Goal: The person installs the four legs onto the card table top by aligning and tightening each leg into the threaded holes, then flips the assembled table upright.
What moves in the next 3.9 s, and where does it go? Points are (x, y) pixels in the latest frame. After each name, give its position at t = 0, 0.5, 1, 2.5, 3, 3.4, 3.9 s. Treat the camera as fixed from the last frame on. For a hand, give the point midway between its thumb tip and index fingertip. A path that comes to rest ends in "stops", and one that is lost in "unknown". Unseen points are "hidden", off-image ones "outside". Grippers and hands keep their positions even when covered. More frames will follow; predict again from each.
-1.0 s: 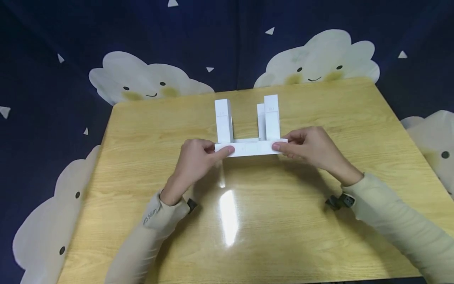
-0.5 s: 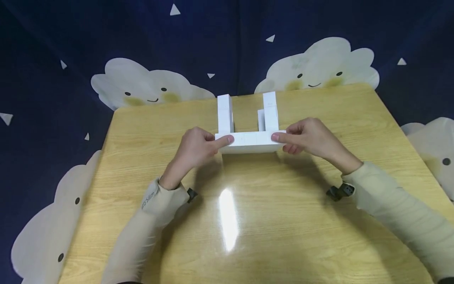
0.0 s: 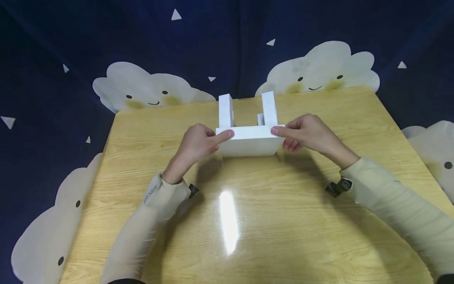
left hand: (222, 141) (224, 136) (225, 133) (230, 145) (230, 147) (229, 145) (228, 142)
right hand: (279, 135) (278, 129) (279, 127) (274, 142) (274, 143) (277, 144) (281, 142)

